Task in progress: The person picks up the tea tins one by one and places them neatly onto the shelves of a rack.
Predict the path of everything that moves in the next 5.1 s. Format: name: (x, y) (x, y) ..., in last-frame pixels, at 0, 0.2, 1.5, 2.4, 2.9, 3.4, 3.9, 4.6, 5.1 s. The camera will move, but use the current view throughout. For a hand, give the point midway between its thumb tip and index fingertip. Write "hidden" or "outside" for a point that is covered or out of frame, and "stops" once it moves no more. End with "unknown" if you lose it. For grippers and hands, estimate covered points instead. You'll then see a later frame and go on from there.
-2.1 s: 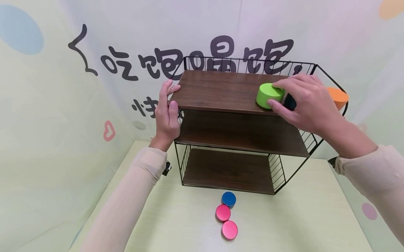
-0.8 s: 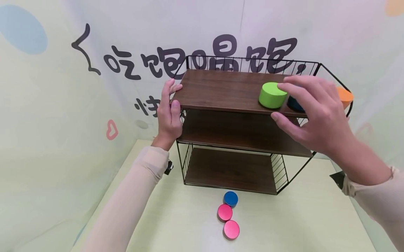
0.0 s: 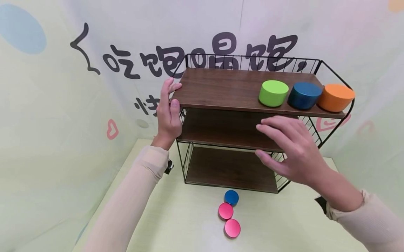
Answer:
red round tea tin: (232, 228) (232, 228) (232, 228) (232, 228) (232, 227) (231, 227) (231, 227) (226, 211) (224, 194)
right hand: (251, 140) (246, 151) (228, 205) (225, 231) (225, 231) (224, 231) (224, 231) (222, 214) (222, 198)

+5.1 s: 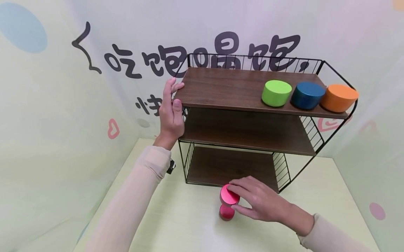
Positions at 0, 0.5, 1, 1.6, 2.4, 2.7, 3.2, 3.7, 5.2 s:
red round tea tin: (230, 195) (229, 180) (228, 161) (234, 132) (239, 103) (241, 96) (242, 92) (246, 92) (247, 92)
right hand: (224, 198) (225, 187) (224, 167) (229, 139) (233, 108) (235, 99) (236, 92) (240, 90) (235, 147)

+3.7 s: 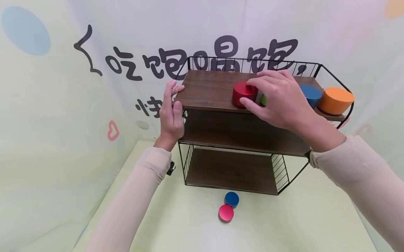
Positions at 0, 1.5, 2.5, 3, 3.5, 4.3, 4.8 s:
right hand: (239, 93) (234, 148) (221, 191) (215, 205) (216, 210) (217, 217) (216, 215)

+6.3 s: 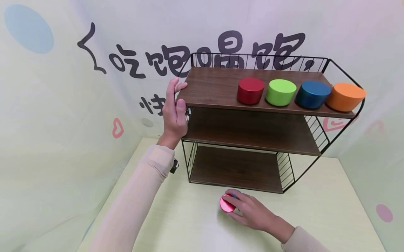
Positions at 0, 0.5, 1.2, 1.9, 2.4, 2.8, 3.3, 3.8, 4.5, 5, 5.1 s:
red round tea tin: (227, 204) (227, 199) (224, 186) (214, 162) (212, 132) (213, 110) (216, 89) (217, 86) (221, 90) stops
right hand: (220, 206) (218, 201) (215, 192) (207, 169) (203, 141) (203, 115) (208, 93) (208, 89) stops

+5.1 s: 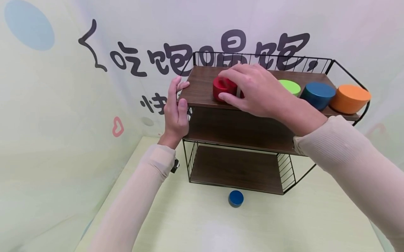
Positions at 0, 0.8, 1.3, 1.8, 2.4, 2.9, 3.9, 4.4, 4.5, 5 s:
blue round tea tin: (236, 199) (236, 199) (236, 199) (236, 199) (236, 199) (236, 199) (236, 199) (232, 200) (231, 200) (223, 200)
right hand: (214, 89) (240, 89) (241, 143) (235, 178) (233, 195) (232, 202) (228, 199) (224, 201) (223, 201) (217, 200)

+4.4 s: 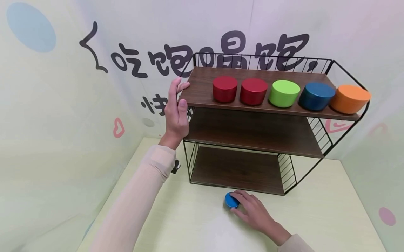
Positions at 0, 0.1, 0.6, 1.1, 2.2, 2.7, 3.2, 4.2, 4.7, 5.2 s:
blue round tea tin: (232, 200) (231, 200) (224, 198) (218, 189) (197, 144) (194, 118) (194, 91) (195, 83) (197, 87) (196, 88)
right hand: (225, 202) (223, 202) (217, 200) (212, 191) (194, 149) (190, 123) (188, 93) (187, 83) (190, 85) (190, 80)

